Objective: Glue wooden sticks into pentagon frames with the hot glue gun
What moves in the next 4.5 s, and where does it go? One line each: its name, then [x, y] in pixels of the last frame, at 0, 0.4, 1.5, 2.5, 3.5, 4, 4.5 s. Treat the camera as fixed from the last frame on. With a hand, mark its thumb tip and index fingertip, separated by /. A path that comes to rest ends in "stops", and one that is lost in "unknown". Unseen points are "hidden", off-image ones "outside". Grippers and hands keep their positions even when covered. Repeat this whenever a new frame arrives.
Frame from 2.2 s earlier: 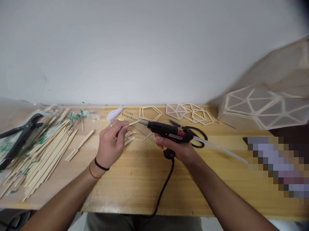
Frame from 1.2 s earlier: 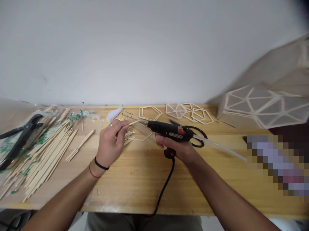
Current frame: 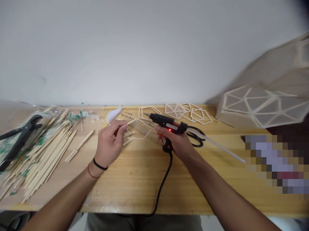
black hot glue gun: [168, 124] [167, 122] [169, 120] [174, 119] [178, 122] [174, 122] [173, 123]
wooden stick pentagon frame: [139, 129] [139, 131] [141, 129] [144, 128] [140, 125] [144, 130] [147, 133]
left hand: [126, 125]/[129, 128] [128, 126]/[131, 129] [132, 127]/[129, 135] [140, 127]/[137, 129] [136, 124]/[135, 126] [139, 127]/[138, 128] [140, 130]/[140, 132]
right hand: [152, 126]/[159, 134] [152, 127]/[156, 132] [154, 124]/[161, 127] [158, 123]/[163, 127] [162, 129]/[168, 128] [160, 129]/[162, 127] [160, 131]/[161, 128]

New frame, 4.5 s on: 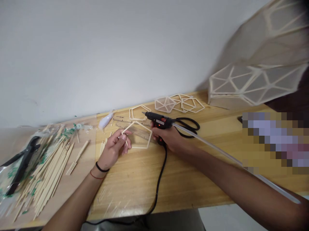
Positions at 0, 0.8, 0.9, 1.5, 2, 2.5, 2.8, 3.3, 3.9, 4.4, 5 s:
right hand: [150, 131]/[151, 127] [146, 132]/[147, 127] [146, 132]/[148, 127] [149, 132]/[148, 128] [149, 132]/[148, 129] [148, 133]/[148, 129] [147, 132]/[147, 128] [145, 125]/[149, 132] stops

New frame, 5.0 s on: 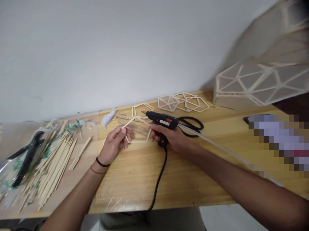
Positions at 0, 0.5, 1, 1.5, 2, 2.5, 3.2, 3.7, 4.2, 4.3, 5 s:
wooden stick pentagon frame: [137, 130] [137, 126] [138, 124] [138, 125] [139, 125] [138, 126] [136, 123] [138, 125] stops
left hand: [126, 128]/[132, 132] [132, 132]/[129, 137] [132, 132]/[132, 132] [132, 132]/[133, 131] [132, 132]/[134, 131] [132, 132]/[134, 131] [131, 131]/[132, 131] [133, 133]/[134, 131] [132, 132]/[130, 135] [132, 132]/[129, 137] [132, 131]/[127, 139]

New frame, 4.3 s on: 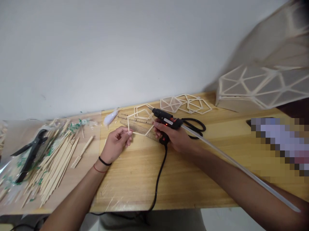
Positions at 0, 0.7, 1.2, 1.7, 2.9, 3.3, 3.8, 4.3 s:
black hot glue gun: [167, 119] [167, 120] [167, 119] [168, 122] [175, 128] [155, 137] stops
wooden stick pentagon frame: [141, 123] [141, 123] [141, 123] [138, 125] [139, 127] [139, 129] [141, 130] [140, 131]
right hand: [153, 122]/[153, 124] [151, 123]/[153, 126] [151, 123]/[153, 127] [151, 126]/[152, 126] [157, 130]/[159, 135] [145, 142]/[154, 147] [145, 140]/[157, 148] [146, 139]/[154, 147]

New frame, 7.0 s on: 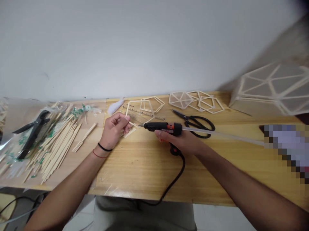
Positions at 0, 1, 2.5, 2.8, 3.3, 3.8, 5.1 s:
wooden stick pentagon frame: [140, 113] [132, 114] [124, 130] [124, 129] [124, 129] [134, 119] [136, 111]
left hand: [133, 117]/[129, 123] [130, 114]/[128, 119] [131, 115]/[134, 118] [130, 115]/[133, 117] [130, 115]/[132, 117] [130, 114]/[129, 121] [130, 114]/[125, 124]

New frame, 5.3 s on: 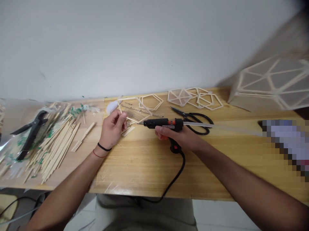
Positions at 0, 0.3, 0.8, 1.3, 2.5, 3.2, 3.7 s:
black hot glue gun: [166, 125] [165, 125] [165, 126] [165, 126] [167, 127] [165, 133] [165, 134]
wooden stick pentagon frame: [135, 110] [133, 113] [133, 119] [134, 123] [119, 128] [117, 131] [117, 132]
left hand: [128, 113]/[124, 123] [128, 113]/[125, 123] [126, 114]/[126, 122] [127, 115]/[129, 120] [128, 113]/[128, 114] [133, 118]/[134, 122] [132, 120]/[135, 123]
right hand: [154, 127]/[161, 137] [154, 127]/[161, 137] [153, 129]/[160, 138] [153, 129]/[160, 138] [154, 131]/[161, 141] [155, 139]/[163, 148] [156, 142]/[163, 149]

